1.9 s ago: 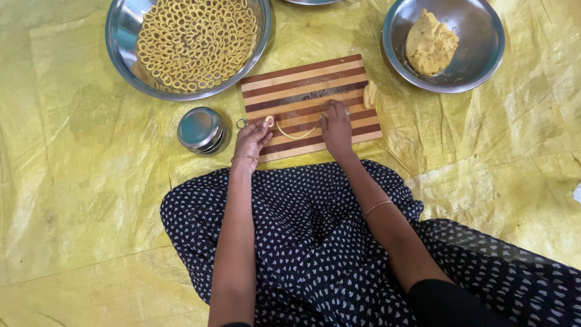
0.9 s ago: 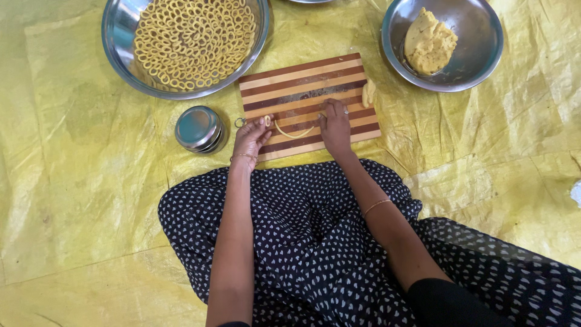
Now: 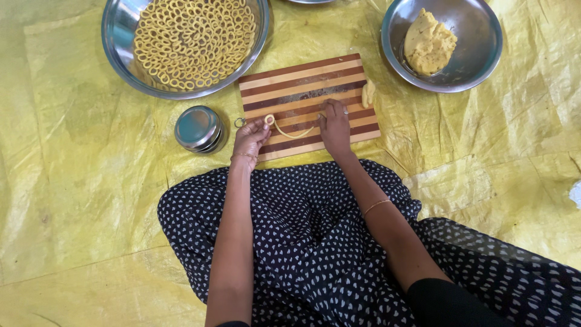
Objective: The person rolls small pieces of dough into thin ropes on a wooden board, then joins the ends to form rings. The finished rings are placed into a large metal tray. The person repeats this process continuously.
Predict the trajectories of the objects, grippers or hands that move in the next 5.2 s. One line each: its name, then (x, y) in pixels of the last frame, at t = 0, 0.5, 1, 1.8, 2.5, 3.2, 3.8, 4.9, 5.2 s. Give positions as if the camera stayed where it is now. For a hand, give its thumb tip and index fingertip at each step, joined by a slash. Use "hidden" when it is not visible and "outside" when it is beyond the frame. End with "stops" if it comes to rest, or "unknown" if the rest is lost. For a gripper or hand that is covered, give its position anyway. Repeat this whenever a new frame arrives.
small dough ring: (270, 120) (288, 116) (288, 121) hidden hidden hidden hidden hidden hidden
thin dough rope: (295, 137) (295, 137) (295, 137) (295, 137) (295, 137) (286, 137) (299, 113) (290, 119) (295, 120)
left hand: (268, 126)/(269, 120) (286, 121)/(285, 117) (277, 105)/(276, 103) (189, 70)/(187, 66) (193, 72)/(191, 68) (251, 82)/(253, 78) (286, 124)/(294, 125) (288, 118)/(294, 116) (292, 126)/(298, 123)
right hand: (320, 117)/(323, 105) (305, 124)/(300, 116) (295, 122)/(286, 117) (255, 75)/(251, 71) (256, 64)/(244, 62) (296, 141)/(295, 136) (309, 106)/(308, 106) (293, 121)/(295, 108) (295, 122)/(301, 109)

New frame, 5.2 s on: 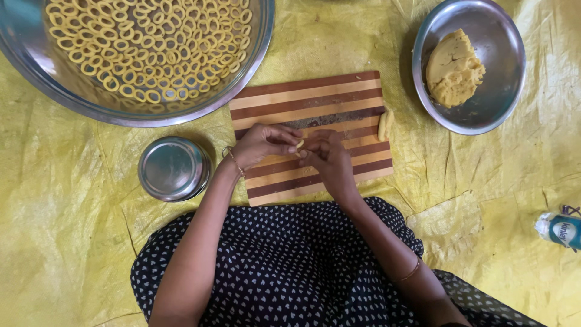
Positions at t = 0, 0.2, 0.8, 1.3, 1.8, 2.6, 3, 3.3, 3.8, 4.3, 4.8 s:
thin dough rope: (299, 145) (300, 147) (302, 150) (309, 164) stops
small dough ring: hidden hidden hidden (286, 135) (283, 129) (282, 124) (282, 126) (282, 125) (281, 129) (278, 123) (283, 128)
left hand: (293, 151)/(297, 145) (293, 152)/(299, 145) (293, 150)/(294, 147) (282, 134)/(286, 133) (271, 118)/(289, 125) (277, 127)/(286, 123) (278, 126)/(288, 123) (279, 128)/(285, 124) (276, 129)/(284, 124) (276, 129)/(284, 120) (279, 134)/(283, 128)
right hand: (304, 154)/(311, 137) (307, 151)/(314, 136) (310, 148)/(316, 136) (324, 139)/(320, 134) (334, 135)/(332, 130) (336, 135)/(332, 132) (335, 135)/(332, 133) (335, 136)/(332, 132) (334, 136)/(332, 133) (335, 137)/(332, 133) (324, 139)/(319, 131)

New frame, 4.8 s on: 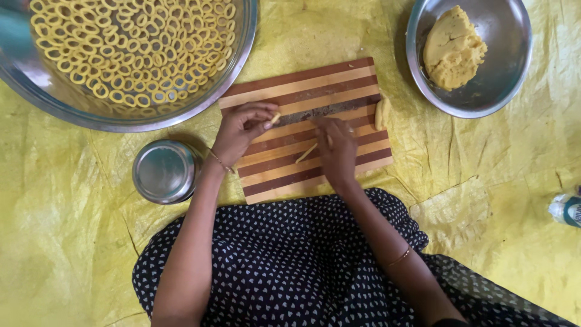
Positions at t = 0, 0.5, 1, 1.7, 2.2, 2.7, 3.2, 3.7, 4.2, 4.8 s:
thin dough rope: (307, 153) (307, 153) (307, 153) (307, 153) (307, 153) (294, 155) (291, 150) (289, 145) (285, 139) (289, 130)
small dough ring: (275, 118) (280, 133) (226, 94) hidden hidden hidden hidden hidden hidden hidden
left hand: (272, 124)/(276, 118) (279, 134)/(278, 128) (161, 79)/(167, 76) (161, 78)/(169, 76) (157, 74)/(166, 74) (162, 68)/(169, 67) (165, 71)/(173, 70) (171, 71)/(177, 70) (169, 73)/(174, 71) (253, 113)/(256, 107)
right hand: (319, 127)/(313, 118) (283, 139)/(281, 119) (226, 85)/(224, 61) (214, 82)/(190, 73) (236, 80)/(218, 69) (287, 160)/(293, 120) (242, 94)/(255, 54) (258, 122)/(272, 84) (292, 118)/(287, 104) (298, 127)/(296, 120)

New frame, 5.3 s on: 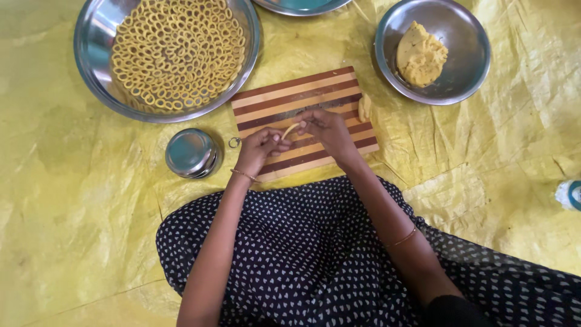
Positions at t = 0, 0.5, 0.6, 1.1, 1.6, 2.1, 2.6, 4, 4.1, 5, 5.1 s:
thin dough rope: (290, 129) (293, 133) (293, 135) (293, 135) (296, 133) (296, 132) (295, 137) (269, 123) (250, 114) hidden hidden
left hand: (278, 136)/(284, 136) (282, 140)/(282, 137) (281, 138)/(280, 135) (285, 138)/(285, 132) (290, 139)/(292, 129) (286, 134)/(287, 130) (285, 132)/(290, 132) (261, 127)/(265, 122) (246, 121)/(246, 114) (220, 103)/(217, 99) (219, 104)/(218, 100)
right hand: (301, 125)/(295, 119) (305, 133)/(301, 127) (304, 135)/(298, 130) (294, 139)/(295, 133) (297, 133)/(297, 126) (310, 132)/(301, 121) (298, 136)/(294, 126) (302, 129)/(302, 123) (306, 133)/(304, 124) (308, 141)/(308, 132) (307, 142)/(307, 133)

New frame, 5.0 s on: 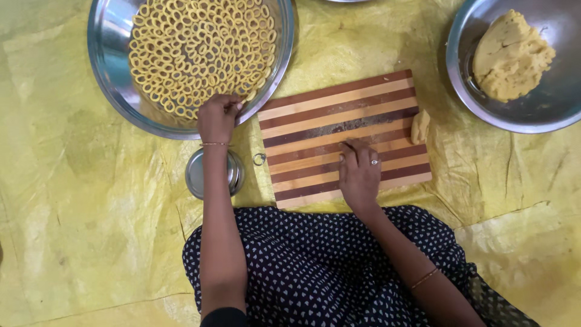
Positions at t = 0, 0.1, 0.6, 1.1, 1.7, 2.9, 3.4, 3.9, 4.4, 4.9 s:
left hand: (240, 104)/(238, 100) (240, 107)/(238, 102) (235, 103)/(238, 97) (227, 108)/(234, 102) (233, 108)/(235, 104) (234, 113)/(232, 108) (236, 112)/(234, 106) (233, 109)/(246, 100) (226, 111)/(237, 100) (224, 114)/(238, 109)

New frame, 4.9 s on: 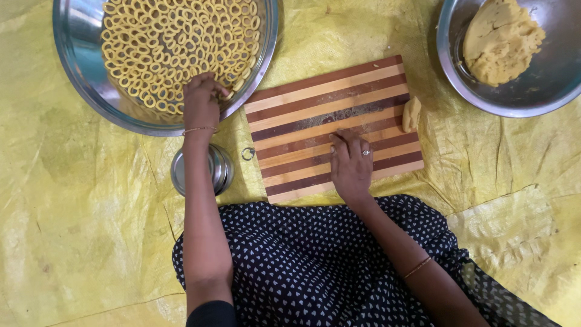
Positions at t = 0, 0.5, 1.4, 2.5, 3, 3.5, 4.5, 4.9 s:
small oblong lump of dough: (411, 114) (411, 114) (411, 114) (411, 114) (411, 114) (400, 98) (361, 124) (344, 135)
left hand: (209, 99)/(224, 93) (210, 97)/(222, 93) (220, 97)/(219, 93) (152, 132)/(153, 128) (168, 121)/(175, 122) (220, 133)/(220, 128) (292, 167)/(266, 107) (296, 168)/(268, 109)
right hand: (336, 149)/(336, 135) (335, 147)/(335, 135) (337, 149)/(335, 135) (334, 149)/(332, 134) (331, 150)/(329, 135) (390, 103)/(416, 85) (310, 31)/outside (301, 134)/(320, 99)

